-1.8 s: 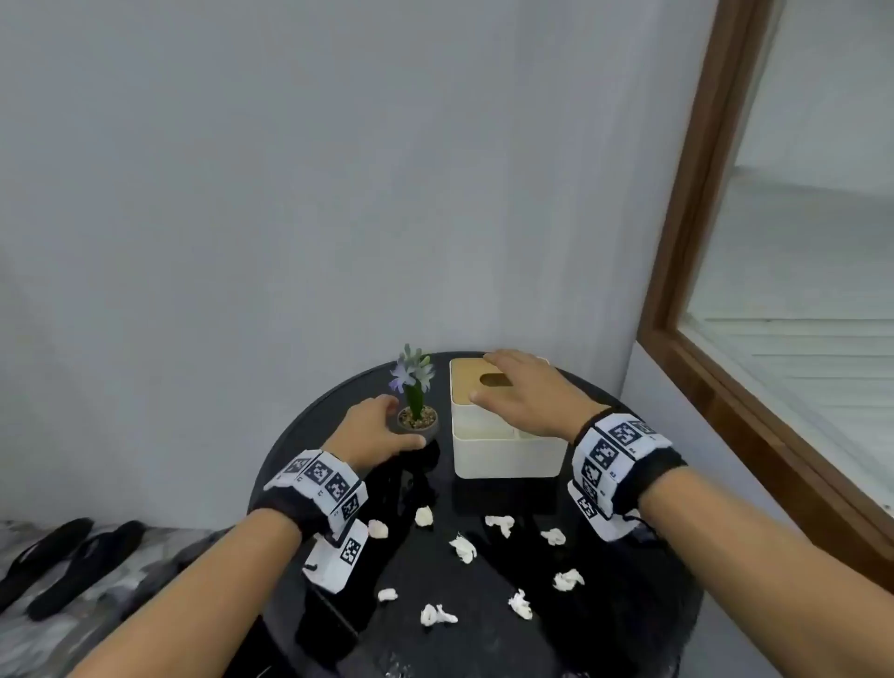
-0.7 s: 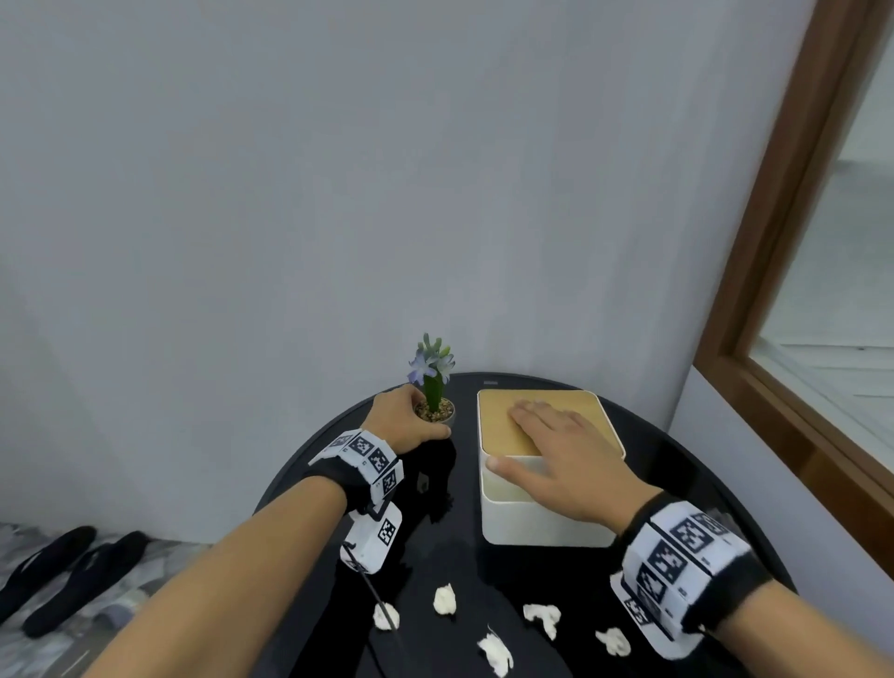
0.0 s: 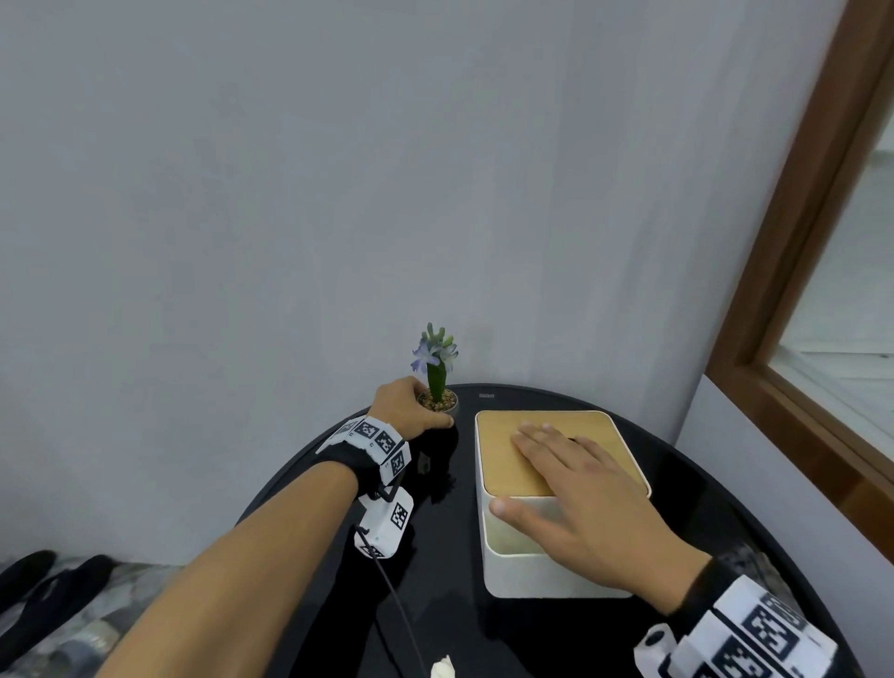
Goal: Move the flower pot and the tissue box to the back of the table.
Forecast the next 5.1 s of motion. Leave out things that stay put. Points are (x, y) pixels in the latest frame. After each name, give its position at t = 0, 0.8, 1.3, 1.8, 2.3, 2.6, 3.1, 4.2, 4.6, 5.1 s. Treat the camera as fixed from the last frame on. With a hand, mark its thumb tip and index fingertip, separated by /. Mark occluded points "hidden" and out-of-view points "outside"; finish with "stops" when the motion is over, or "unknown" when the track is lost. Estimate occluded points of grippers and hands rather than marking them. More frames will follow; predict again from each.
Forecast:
white tissue box with wooden lid: (559, 503) (559, 503) (559, 503) (559, 503) (559, 503) (558, 501) (552, 460) (532, 404) stops
left hand: (454, 418)/(431, 402) (458, 418)/(430, 401) (459, 421)/(420, 400) (451, 429)/(414, 399) (523, 559)/(464, 461) (533, 581)/(497, 502) (520, 505)/(500, 462) (507, 440)/(485, 398) (513, 456)/(490, 410) (540, 528)/(503, 452)
right hand: (501, 499)/(511, 427) (499, 500)/(510, 427) (499, 501)/(510, 429) (504, 509)/(514, 435) (595, 561)/(626, 456) (605, 578)/(622, 513) (595, 507)/(614, 467) (571, 438)/(581, 412) (578, 450)/(585, 416) (609, 532)/(626, 450)

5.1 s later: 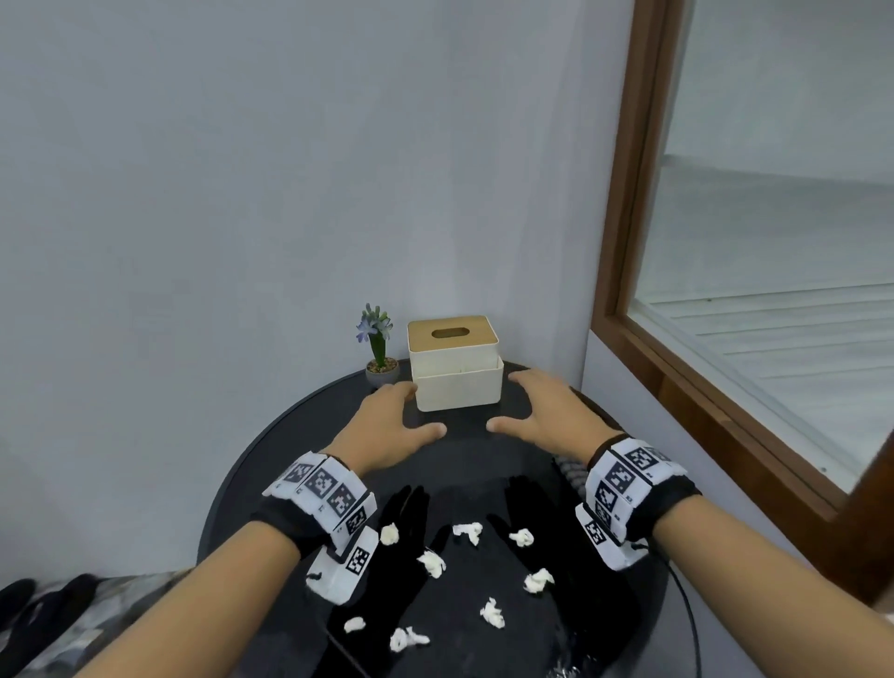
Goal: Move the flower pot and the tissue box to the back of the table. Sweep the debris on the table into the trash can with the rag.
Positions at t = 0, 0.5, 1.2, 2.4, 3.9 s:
gray checkered rag: (571, 472) (571, 472) (589, 474) (520, 547) (377, 541)
crumpled white paper scrap: (388, 534) (388, 534) (388, 534) (388, 534) (363, 550)
crumpled white paper scrap: (432, 563) (432, 563) (432, 563) (432, 563) (374, 579)
left hand: (445, 426)/(422, 387) (478, 541)/(445, 468) (455, 656)/(421, 571) outside/(342, 617) outside/(322, 625)
right hand: (490, 422)/(505, 373) (561, 512)/(576, 457) (574, 491)/(593, 462) (544, 540)/(542, 555) (396, 554)/(402, 546)

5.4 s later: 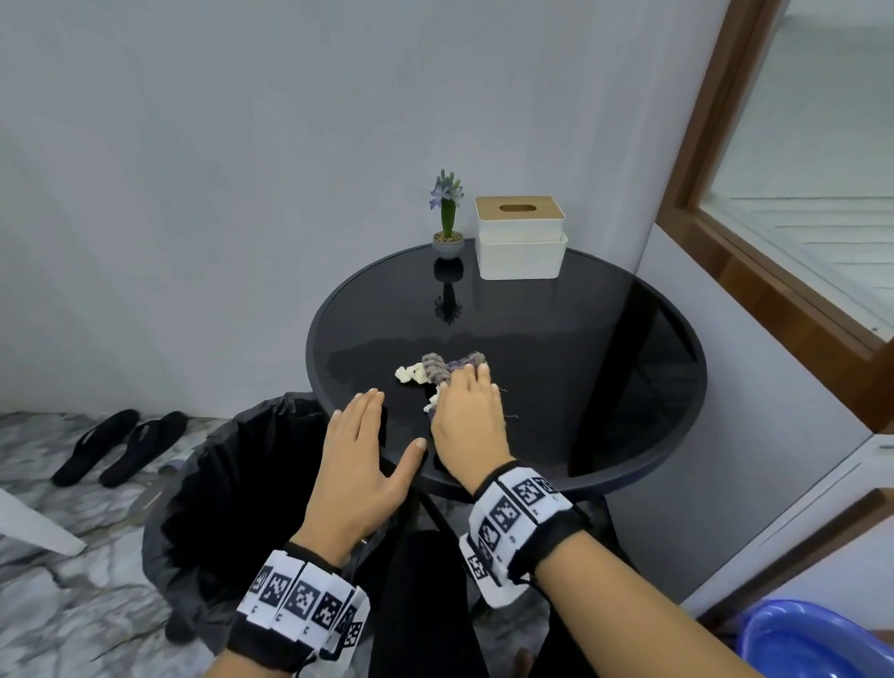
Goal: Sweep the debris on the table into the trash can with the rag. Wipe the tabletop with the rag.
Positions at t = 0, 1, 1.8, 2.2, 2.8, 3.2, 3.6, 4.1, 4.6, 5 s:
gray checkered rag: (451, 366) (453, 359) (364, 350) (333, 347) (273, 344) (269, 331) (311, 336) (313, 367) (328, 357) (325, 365)
left hand: (420, 442)/(381, 390) (420, 442)/(383, 391) (351, 417)/(320, 374) (311, 422)/(282, 386) (280, 435)/(254, 408) (275, 438)/(248, 410) (266, 437)/(240, 409) (279, 442)/(253, 415) (293, 423)/(268, 398) (298, 403)/(280, 376)
right hand: (442, 391)/(455, 376) (456, 371)/(461, 371) (367, 374)/(372, 367) (338, 361)/(341, 360) (281, 347)/(283, 348) (294, 320)/(289, 329) (324, 330)/(332, 335) (309, 391)/(320, 381) (320, 371)/(334, 348) (322, 389)/(325, 355)

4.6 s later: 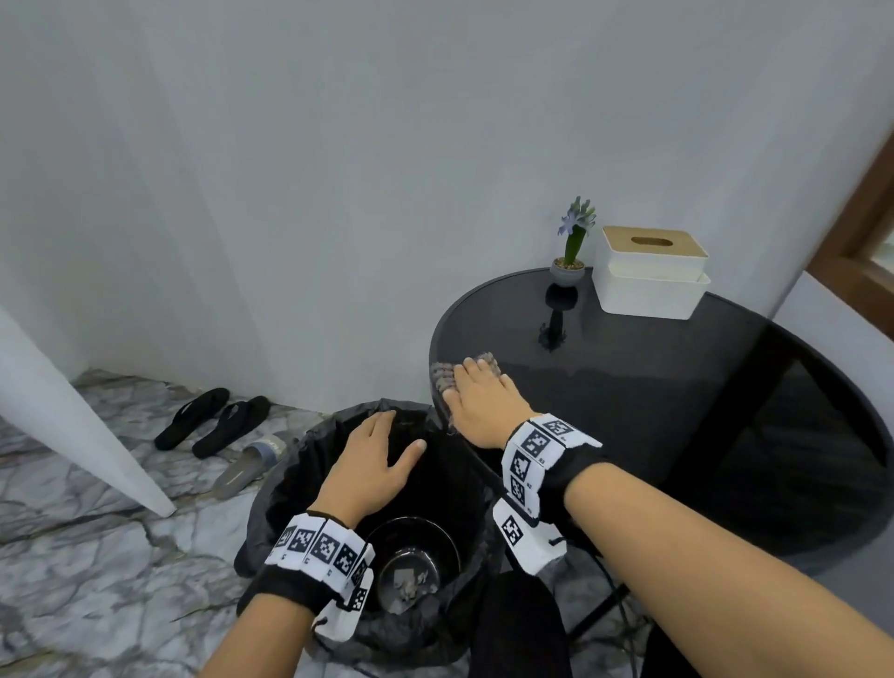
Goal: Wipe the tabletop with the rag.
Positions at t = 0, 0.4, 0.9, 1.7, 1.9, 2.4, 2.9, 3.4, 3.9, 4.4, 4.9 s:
gray checkered rag: (458, 376) (458, 385) (465, 389) (534, 387) (530, 372) (554, 388) (508, 412) (561, 422) (573, 372) (606, 407) (574, 413)
left hand: (420, 439)/(390, 408) (431, 420)/(409, 389) (437, 417)/(424, 387) (469, 422)/(441, 384) (471, 422)/(442, 383) (475, 425)/(451, 384) (473, 426)/(450, 385) (476, 425)/(453, 384) (475, 426)/(452, 383) (507, 433)/(475, 386) (522, 445)/(490, 396)
right hand: (453, 391)/(461, 367) (455, 410)/(456, 373) (462, 411)/(460, 379) (544, 409)/(539, 383) (524, 391)/(530, 366) (549, 415)/(550, 378) (512, 447)/(501, 404) (569, 456)/(556, 411) (565, 397)/(569, 366) (610, 433)/(603, 395) (584, 436)/(568, 400)

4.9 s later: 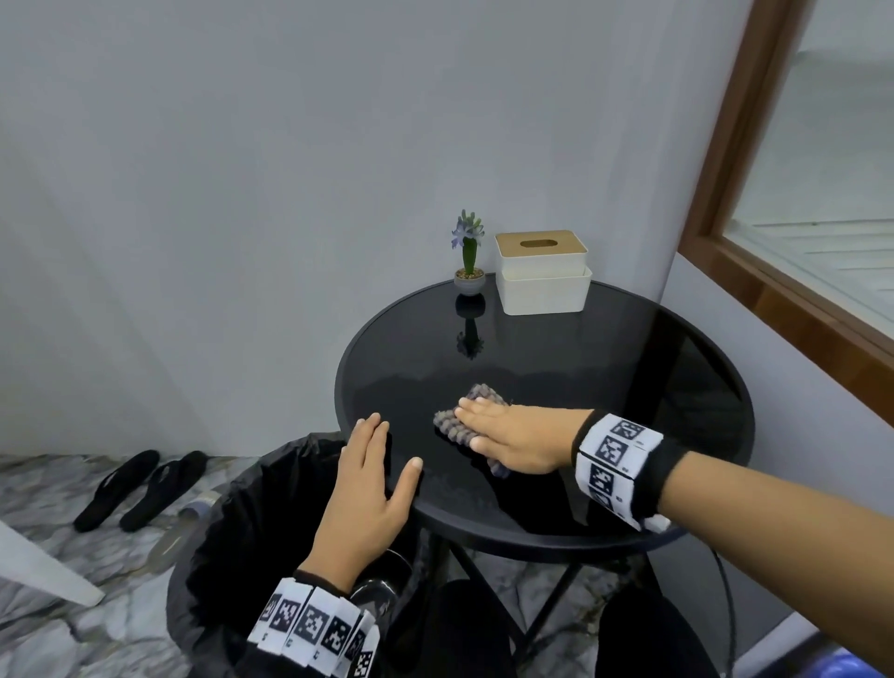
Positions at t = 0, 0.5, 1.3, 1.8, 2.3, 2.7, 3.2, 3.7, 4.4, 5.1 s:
gray checkered rag: (468, 419) (497, 423) (548, 440) (540, 376) (585, 397) (547, 431) (590, 430) (625, 431) (622, 380) (628, 393)
left hand: (416, 461)/(386, 418) (416, 461)/(387, 420) (425, 463)/(393, 418) (508, 454)/(478, 411) (511, 460)/(483, 417) (501, 456)/(474, 419) (504, 459)/(474, 419) (508, 461)/(473, 420) stops
right hand: (477, 441)/(464, 407) (498, 449)/(490, 414) (559, 469)/(538, 427) (527, 401)/(533, 369) (583, 420)/(580, 386) (549, 464)/(532, 422) (580, 464)/(573, 418) (624, 459)/(609, 414) (609, 403)/(603, 372) (617, 417)/(608, 384)

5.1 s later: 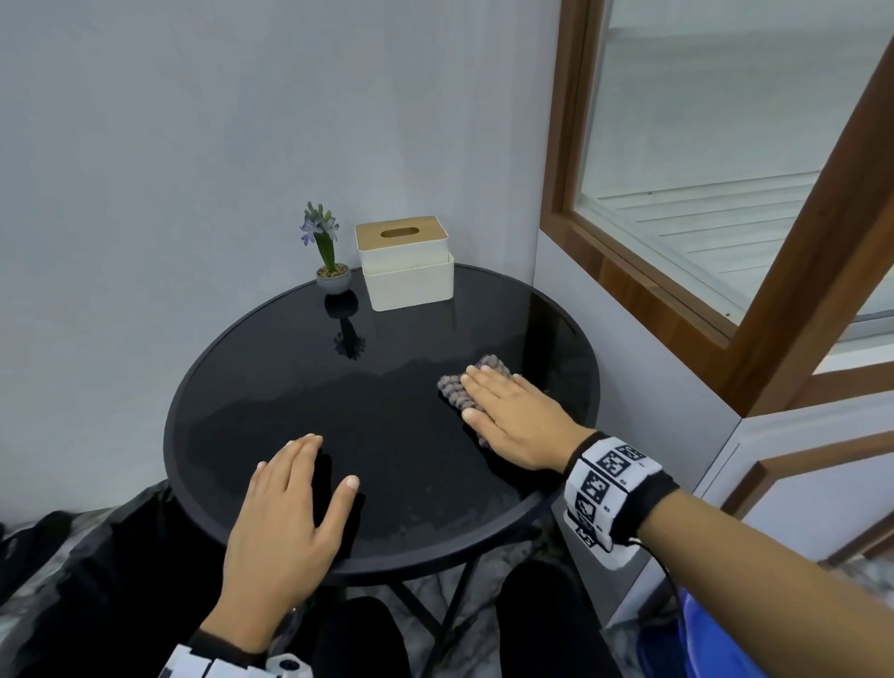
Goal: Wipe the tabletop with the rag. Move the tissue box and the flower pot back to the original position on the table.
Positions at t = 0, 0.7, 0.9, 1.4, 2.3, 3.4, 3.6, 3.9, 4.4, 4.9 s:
white tissue box with wooden lid: (405, 263) (405, 263) (405, 263) (405, 263) (405, 263) (405, 263) (405, 263) (407, 260) (407, 263) (432, 287)
gray checkered rag: (471, 386) (522, 375) (520, 382) (529, 340) (536, 346) (524, 321) stops
left hand: (352, 486)/(322, 442) (353, 487)/(324, 446) (354, 487)/(325, 446) (358, 490)/(327, 447) (356, 490)/(327, 450) (382, 317)/(344, 285) (388, 297)/(350, 272) (389, 284)/(367, 269) (392, 282)/(377, 267) (411, 308)/(395, 286)
right hand: (470, 410)/(465, 374) (519, 396)/(514, 364) (524, 404)/(514, 370) (522, 356)/(525, 331) (521, 365)/(530, 331) (455, 302)/(480, 265) (445, 279)/(466, 256) (433, 270)/(451, 259) (433, 280)/(439, 264) (458, 309)/(473, 293)

